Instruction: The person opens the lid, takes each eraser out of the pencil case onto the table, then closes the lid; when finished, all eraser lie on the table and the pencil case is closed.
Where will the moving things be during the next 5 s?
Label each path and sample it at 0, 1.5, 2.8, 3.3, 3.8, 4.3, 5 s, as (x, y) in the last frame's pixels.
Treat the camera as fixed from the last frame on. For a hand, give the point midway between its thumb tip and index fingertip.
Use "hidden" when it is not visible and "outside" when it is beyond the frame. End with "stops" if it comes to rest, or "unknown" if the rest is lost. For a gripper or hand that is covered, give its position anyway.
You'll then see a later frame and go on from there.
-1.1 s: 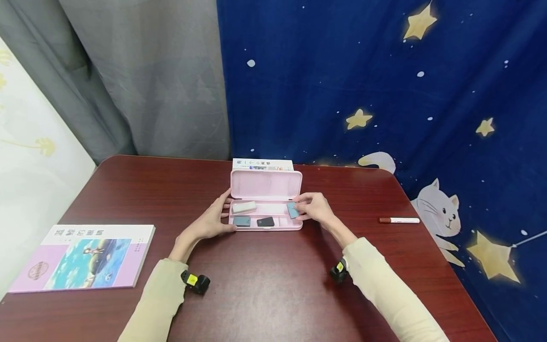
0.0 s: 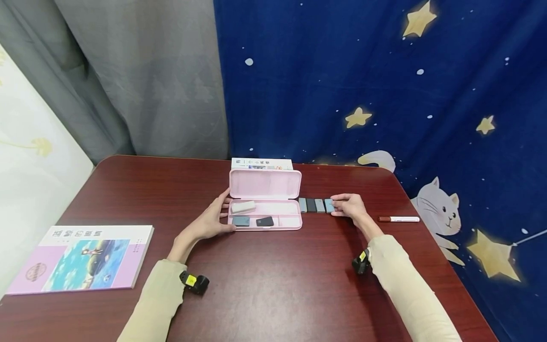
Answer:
black eraser: (264, 221) (264, 221) (262, 223) (263, 222) (266, 218) (270, 216) (285, 212)
right hand: (327, 201) (304, 200) (255, 222) (256, 221) (258, 213) (264, 212) (280, 208)

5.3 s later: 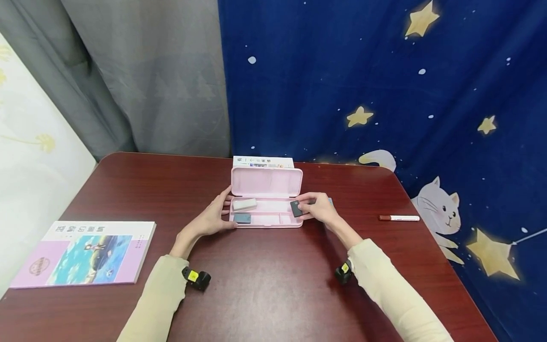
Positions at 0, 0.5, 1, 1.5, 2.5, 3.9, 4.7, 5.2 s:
black eraser: (297, 209) (323, 204) (340, 200) (338, 203) stops
right hand: (292, 204) (321, 200) (339, 195) (338, 198) (335, 199) (252, 209) (230, 217) (236, 210)

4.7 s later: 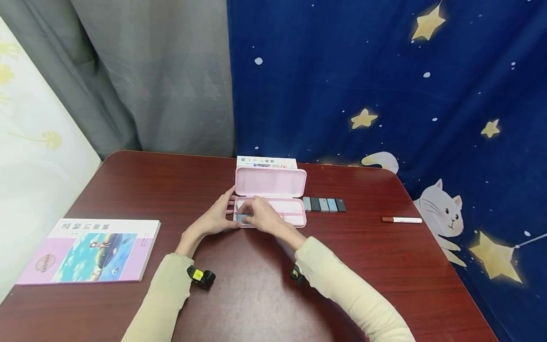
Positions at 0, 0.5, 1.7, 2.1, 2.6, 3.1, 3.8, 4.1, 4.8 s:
blue eraser: (244, 219) (249, 216) (278, 215) (291, 213) (315, 215) (313, 219) stops
right hand: (235, 217) (241, 210) (274, 209) (287, 208) (312, 210) (309, 215) (309, 215) (310, 214) (294, 212)

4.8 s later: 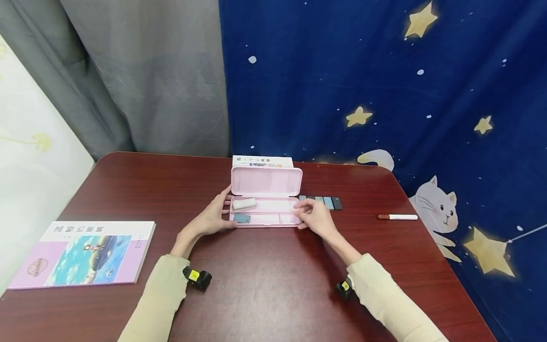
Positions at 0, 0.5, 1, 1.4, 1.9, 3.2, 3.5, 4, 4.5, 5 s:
blue eraser: (242, 219) (242, 219) (242, 219) (240, 218) (239, 220) (243, 214) (252, 210) (266, 211) (273, 212) (290, 214)
right hand: (291, 211) (261, 210) (238, 212) (233, 217) (233, 219) (237, 209) (245, 205) (259, 206) (269, 207) (286, 210)

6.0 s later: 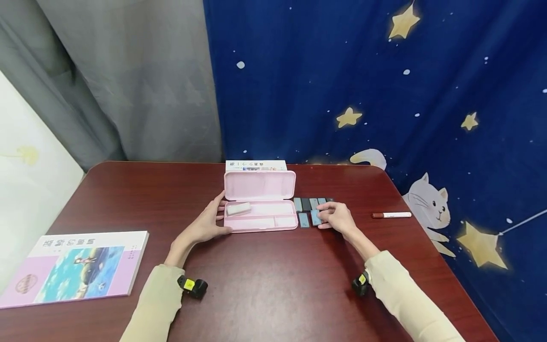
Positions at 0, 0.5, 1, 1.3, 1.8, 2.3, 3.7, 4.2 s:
right hand: (312, 213) (310, 214) (311, 216) (311, 216) (312, 214) (301, 203) (231, 209) (232, 210)

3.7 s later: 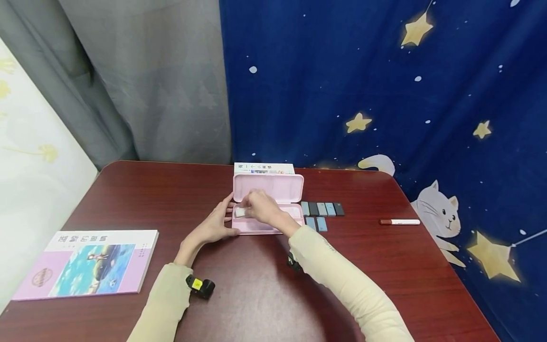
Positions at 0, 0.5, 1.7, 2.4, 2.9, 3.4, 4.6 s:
white eraser: (245, 212) (245, 212) (277, 212) (304, 217) (336, 226) stops
right hand: (239, 210) (240, 211) (271, 207) (301, 211) (331, 220) stops

